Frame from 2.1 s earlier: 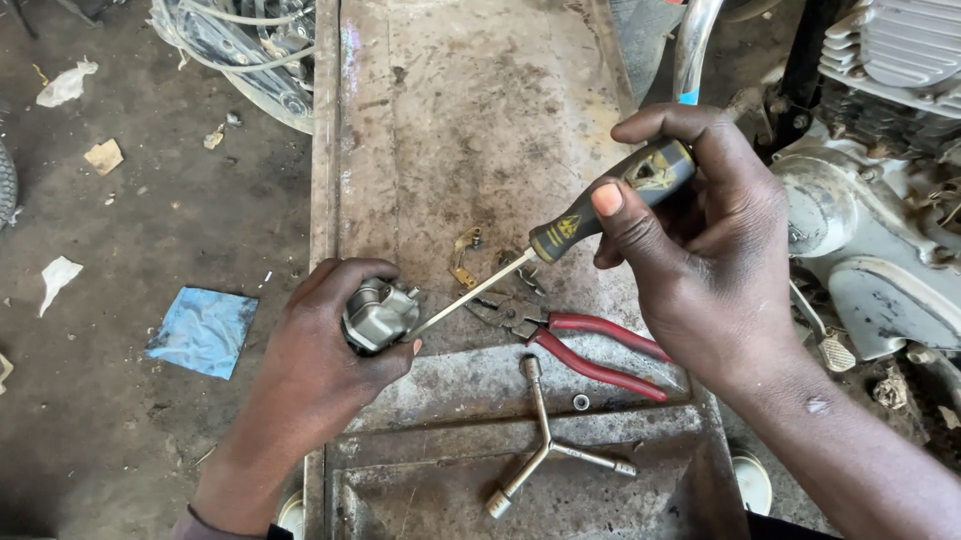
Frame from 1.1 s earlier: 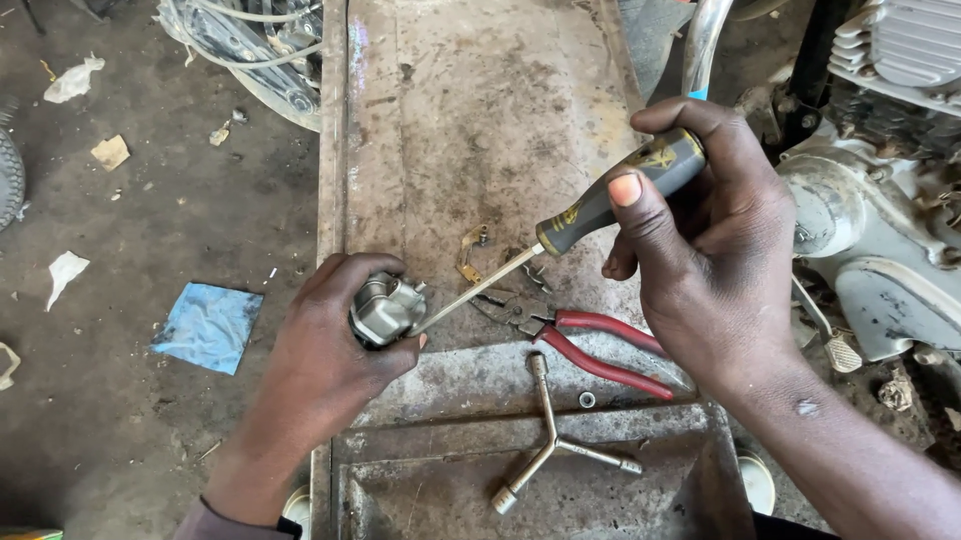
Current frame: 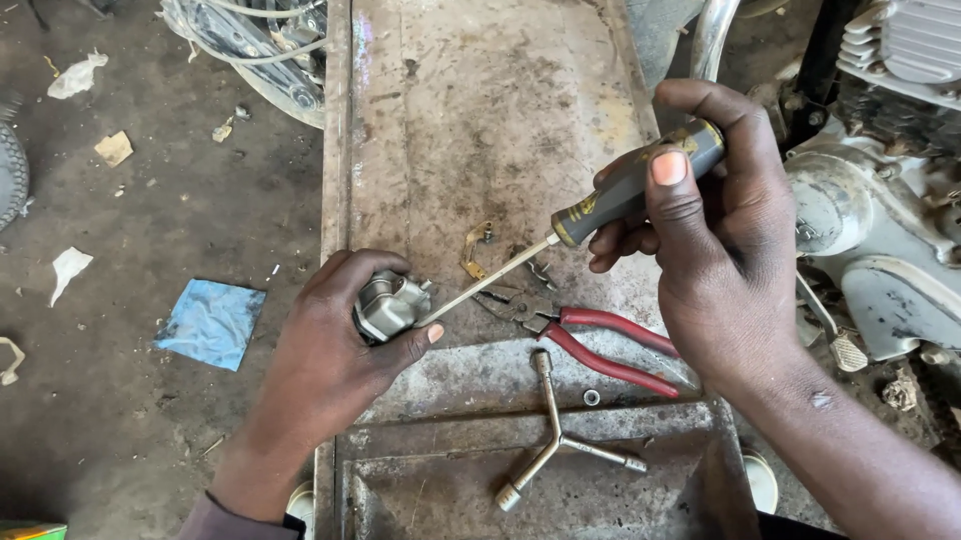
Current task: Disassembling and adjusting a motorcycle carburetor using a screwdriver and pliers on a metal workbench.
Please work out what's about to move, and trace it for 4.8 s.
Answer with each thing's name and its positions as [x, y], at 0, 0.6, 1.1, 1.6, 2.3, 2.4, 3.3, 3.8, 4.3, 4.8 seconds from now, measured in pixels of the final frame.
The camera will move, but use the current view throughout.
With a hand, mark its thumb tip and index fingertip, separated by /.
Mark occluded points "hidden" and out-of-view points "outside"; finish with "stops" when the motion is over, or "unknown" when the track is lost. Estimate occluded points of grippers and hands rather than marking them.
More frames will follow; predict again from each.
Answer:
black and yellow screwdriver: [577, 222] [559, 229] [564, 232] stops
right hand: [660, 153]/[663, 104] [650, 180]/[638, 121] [643, 193]/[644, 117] [624, 173]/[643, 140] [638, 170]/[644, 150] [640, 189]/[645, 141] [619, 182]/[642, 132] [614, 182]/[640, 121] [624, 186]/[640, 120] [630, 194]/[642, 116]

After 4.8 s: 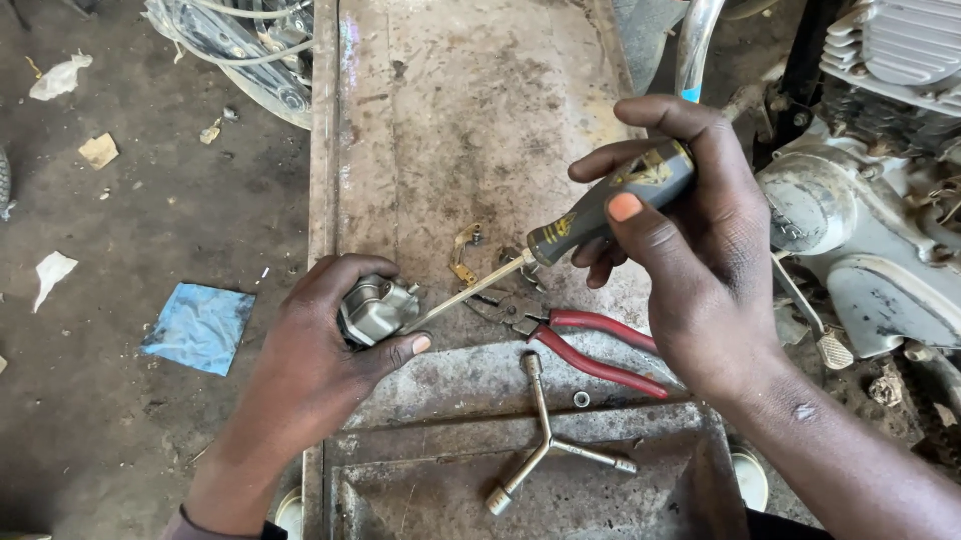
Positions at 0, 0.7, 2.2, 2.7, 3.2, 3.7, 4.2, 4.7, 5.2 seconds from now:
right hand: [614, 197]/[626, 119] [575, 203]/[624, 126] [607, 202]/[632, 117] [610, 186]/[630, 139] [617, 170]/[624, 157] [592, 189]/[626, 144] [608, 194]/[629, 124] [621, 211]/[631, 122] [612, 186]/[628, 142]

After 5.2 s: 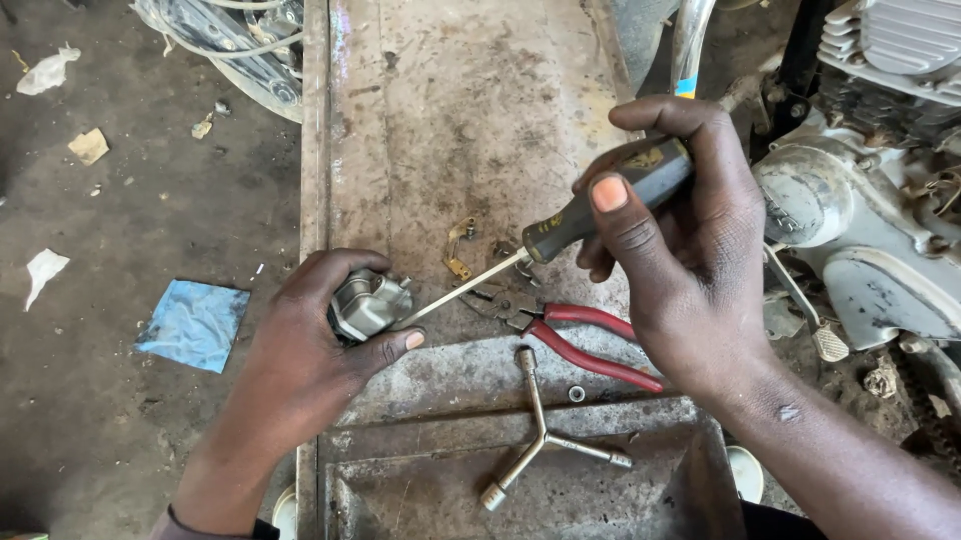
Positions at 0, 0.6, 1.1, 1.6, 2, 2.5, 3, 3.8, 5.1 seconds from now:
right hand: [606, 175]/[623, 130] [598, 170]/[620, 133] [582, 180]/[616, 137] [585, 182]/[617, 119] [605, 193]/[622, 120] [590, 172]/[626, 147] [607, 163]/[639, 147] [607, 159]/[640, 149] [621, 171]/[623, 120]

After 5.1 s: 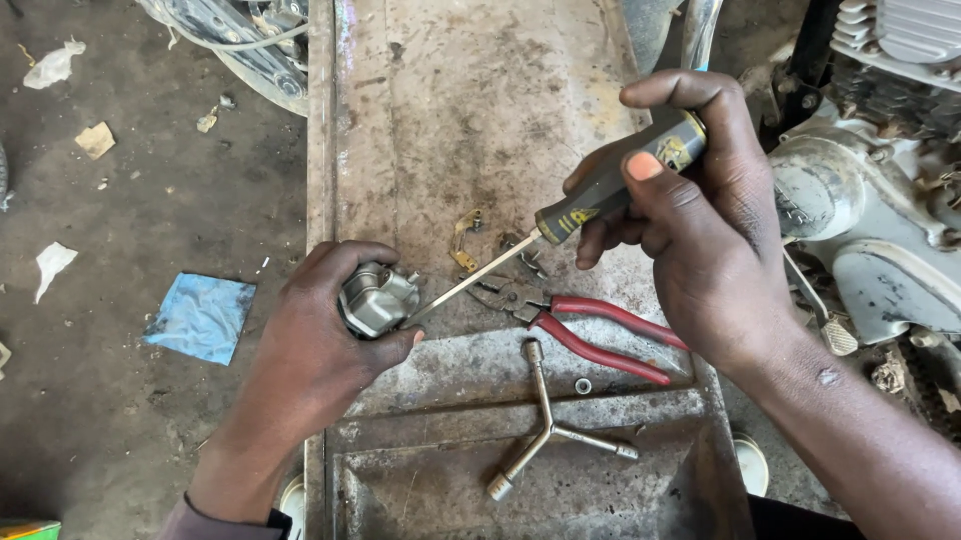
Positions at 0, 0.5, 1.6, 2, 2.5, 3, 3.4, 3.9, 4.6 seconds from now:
black and yellow screwdriver: [562, 220] [555, 210] [555, 211] [551, 211] [553, 213] [557, 212] [566, 217] [580, 208] [606, 194]
left hand: [419, 338]/[401, 264] [424, 336]/[399, 265] [425, 334]/[396, 267] [426, 333]/[395, 266] [424, 333]/[396, 266] [424, 333]/[396, 262] [425, 333]/[394, 267] [430, 331]/[392, 264] [417, 358]/[408, 275]
right hand: [633, 159]/[634, 108] [610, 162]/[629, 97] [602, 156]/[626, 89] [601, 157]/[628, 94] [596, 152]/[625, 99] [594, 150]/[633, 104] [605, 157]/[640, 126] [632, 146]/[654, 116] [681, 122]/[696, 110]

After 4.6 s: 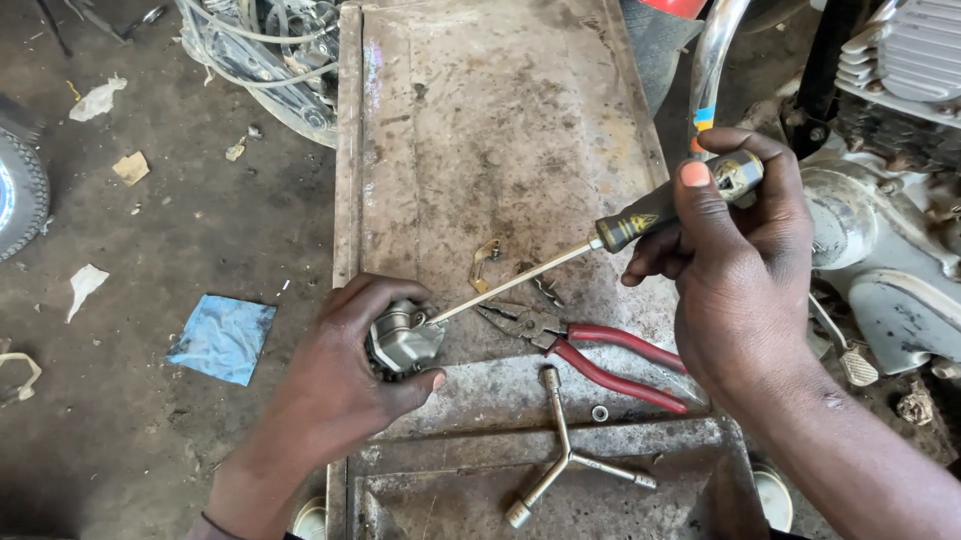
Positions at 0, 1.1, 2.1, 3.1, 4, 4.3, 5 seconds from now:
silver motorcycle carburetor: [405, 337] [398, 331] [403, 331] [429, 361] [425, 333] [428, 345] [423, 325]
black and yellow screwdriver: [620, 229] [602, 244] [575, 231] [569, 259] [547, 260] stops
small metal lever bracket: [545, 287] [545, 287] [545, 287] [535, 281] [502, 269] [492, 294] [491, 286]
left hand: [437, 383]/[430, 302] [426, 384]/[417, 281] [410, 319]/[383, 275] [406, 317]/[427, 294] [415, 333]/[416, 270] [396, 309]/[432, 293] [439, 328]/[424, 281]
right hand: [690, 165]/[704, 153] [668, 177]/[680, 161] [585, 243]/[624, 243] [544, 310]/[550, 279] [512, 284]/[509, 291] [503, 311]/[496, 293] [491, 310]/[490, 279]

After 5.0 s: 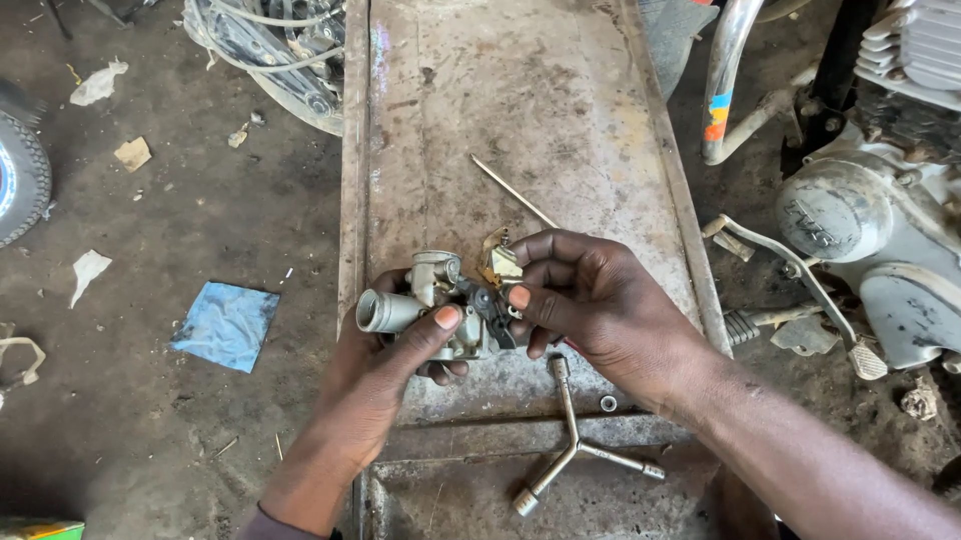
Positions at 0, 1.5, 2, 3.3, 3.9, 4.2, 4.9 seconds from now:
small metal lever bracket: [506, 273] [495, 303] [494, 299] [486, 307] stops
left hand: [453, 315]/[436, 268] [457, 307]/[471, 281] [458, 310]/[466, 284] [495, 344]/[469, 287] [497, 345]/[476, 288] [503, 350]/[477, 290] [499, 343]/[477, 291]
right hand: [506, 297]/[505, 266] [498, 324]/[490, 302] [496, 314]/[489, 304] [494, 311]/[481, 318] [493, 309]/[482, 320] [493, 309]/[496, 340] [490, 303]/[495, 316]

